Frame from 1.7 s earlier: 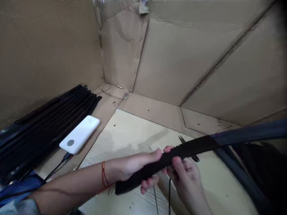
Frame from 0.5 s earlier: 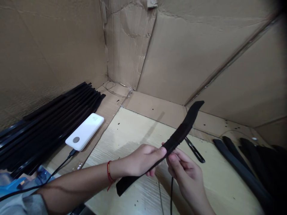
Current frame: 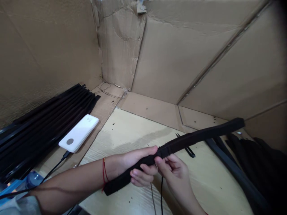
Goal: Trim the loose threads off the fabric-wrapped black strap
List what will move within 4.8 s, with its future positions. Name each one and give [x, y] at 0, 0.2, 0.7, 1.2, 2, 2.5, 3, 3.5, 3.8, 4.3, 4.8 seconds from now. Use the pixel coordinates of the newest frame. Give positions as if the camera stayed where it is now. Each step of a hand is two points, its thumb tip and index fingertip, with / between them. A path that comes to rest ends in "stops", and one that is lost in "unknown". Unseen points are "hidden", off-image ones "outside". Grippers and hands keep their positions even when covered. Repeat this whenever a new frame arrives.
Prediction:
black curved strap with dark wrapping: [174, 146] [171, 144] [170, 145] [170, 144] [160, 140] [164, 147] [171, 141] [169, 144] [162, 138] [170, 147] [164, 138]
dark wrapping cord: [161, 192] [163, 192] [162, 191] [163, 193] [168, 203] [172, 206] [174, 202] [170, 205] [172, 210] [176, 213] [174, 212]
left hand: [155, 145]/[140, 165] [151, 139]/[157, 170] [155, 147]/[153, 164] [155, 143]/[149, 161] [146, 136]/[141, 161] [149, 138]/[142, 166] [160, 146]/[161, 162] [155, 143]/[159, 175] [156, 142]/[154, 162] [158, 150]/[161, 182] [152, 141]/[153, 160]
right hand: [153, 155]/[161, 167] [156, 150]/[156, 159] [155, 152]/[153, 157] [154, 151]/[153, 155] [155, 153]/[155, 162] [158, 160]/[162, 169] [164, 152]/[163, 163] [157, 157]/[156, 164] [158, 151]/[154, 156] [162, 160]/[159, 165] [157, 153]/[155, 160]

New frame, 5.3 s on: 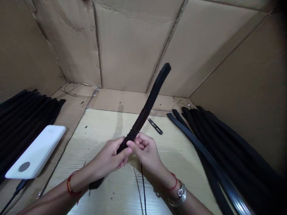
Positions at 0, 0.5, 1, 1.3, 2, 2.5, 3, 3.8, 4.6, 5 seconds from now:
black curved strap with dark wrapping: [135, 129] [130, 129] [130, 126] [132, 133] [130, 134] [129, 129] [129, 139] [135, 135] [138, 127] [137, 132]
dark wrapping cord: [144, 186] [145, 189] [141, 183] [142, 181] [142, 182] [151, 188] [139, 185] [144, 185] [145, 179] [146, 182]
left hand: [133, 142]/[131, 148] [123, 134]/[125, 161] [125, 134]/[125, 154] [124, 136]/[124, 165] [125, 138]/[127, 154] [123, 132]/[125, 149] [121, 137]/[121, 170] [125, 137]/[130, 160] [130, 143]/[123, 149] [133, 147]/[128, 159]
right hand: [127, 140]/[137, 147] [127, 145]/[133, 151] [129, 137]/[128, 141] [134, 136]/[134, 140] [130, 139]/[131, 142] [134, 144]/[134, 152] [125, 151]/[120, 150] [132, 139]/[127, 141] [134, 133]/[137, 142] [134, 135]/[135, 142]

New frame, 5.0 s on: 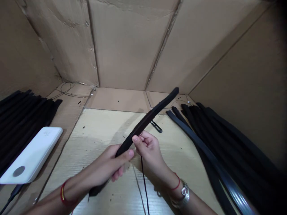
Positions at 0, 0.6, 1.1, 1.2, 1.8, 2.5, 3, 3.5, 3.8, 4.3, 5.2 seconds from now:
black curved strap with dark wrapping: [136, 132] [137, 133] [137, 132] [137, 133] [141, 136] [133, 132] [138, 128] [138, 126] [141, 134] [139, 131] [129, 130]
left hand: [132, 148]/[127, 160] [123, 140]/[119, 162] [126, 140]/[131, 156] [125, 140]/[132, 158] [132, 151]/[126, 163] [123, 142]/[123, 158] [132, 147]/[129, 155] [135, 152]/[131, 152] [133, 158]/[129, 165] [131, 146]/[130, 152] [124, 139]/[126, 158]
right hand: [132, 136]/[134, 142] [129, 142]/[124, 137] [129, 139]/[125, 133] [130, 142]/[125, 135] [127, 148]/[126, 145] [126, 143]/[120, 135] [128, 138]/[127, 138] [128, 134]/[126, 135] [134, 143]/[129, 143] [126, 141]/[133, 146] [123, 142]/[126, 148]

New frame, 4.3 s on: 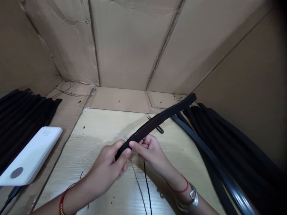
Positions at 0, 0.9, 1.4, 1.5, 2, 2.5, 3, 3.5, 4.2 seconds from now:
black curved strap with dark wrapping: [141, 133] [131, 131] [131, 133] [131, 133] [130, 136] [131, 136] [128, 136] [130, 139] [137, 133]
dark wrapping cord: [148, 186] [148, 192] [151, 195] [148, 196] [147, 189] [147, 188] [148, 187] [142, 186] [145, 186]
left hand: [133, 148]/[131, 154] [126, 141]/[128, 160] [125, 138]/[124, 164] [123, 138]/[124, 166] [126, 140]/[134, 162] [123, 138]/[126, 166] [119, 133]/[126, 158] [117, 135]/[124, 175] [126, 137]/[132, 147]
right hand: [128, 143]/[135, 148] [125, 144]/[128, 150] [126, 149]/[134, 156] [127, 146]/[133, 153] [129, 142]/[133, 150] [129, 144]/[134, 151] [125, 147]/[129, 150] [129, 147]/[122, 147] [133, 138]/[131, 140]

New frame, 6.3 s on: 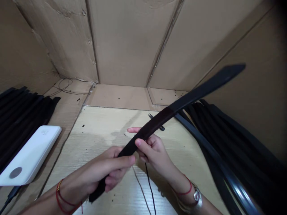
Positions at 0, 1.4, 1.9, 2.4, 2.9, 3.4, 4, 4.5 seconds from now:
black curved strap with dark wrapping: [147, 130] [137, 130] [141, 124] [143, 123] [135, 124] [140, 127] [128, 127] [133, 128]
dark wrapping cord: [150, 188] [152, 185] [150, 181] [147, 179] [149, 182] [152, 186] [150, 189] hidden
left hand: [134, 153]/[127, 167] [125, 144]/[127, 162] [127, 141]/[122, 155] [125, 136]/[131, 155] [132, 147]/[132, 156] [125, 139]/[137, 151] [123, 140]/[127, 148] [128, 141]/[130, 147]
right hand: [134, 138]/[128, 130] [137, 136]/[133, 140] [135, 131]/[139, 144] [137, 133]/[135, 136] [137, 132]/[134, 139] [139, 132]/[141, 145] [131, 136]/[129, 146] unknown

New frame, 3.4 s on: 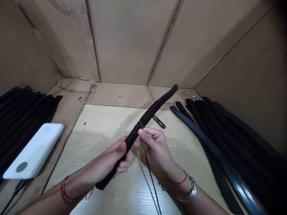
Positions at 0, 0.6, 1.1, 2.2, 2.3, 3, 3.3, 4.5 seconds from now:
black curved strap with dark wrapping: [141, 124] [129, 125] [134, 125] [132, 129] [131, 128] [130, 128] [133, 134] [130, 123]
dark wrapping cord: [152, 181] [150, 184] hidden [149, 183] [148, 181] [146, 181] [142, 185] [142, 183]
left hand: [126, 136]/[138, 148] [124, 137]/[128, 145] [129, 137]/[131, 144] [126, 133]/[126, 154] [125, 132]/[127, 155] [122, 133]/[125, 167] [121, 134]/[123, 177] [125, 133]/[129, 144]
right hand: [139, 129]/[142, 142] [132, 133]/[129, 143] unknown

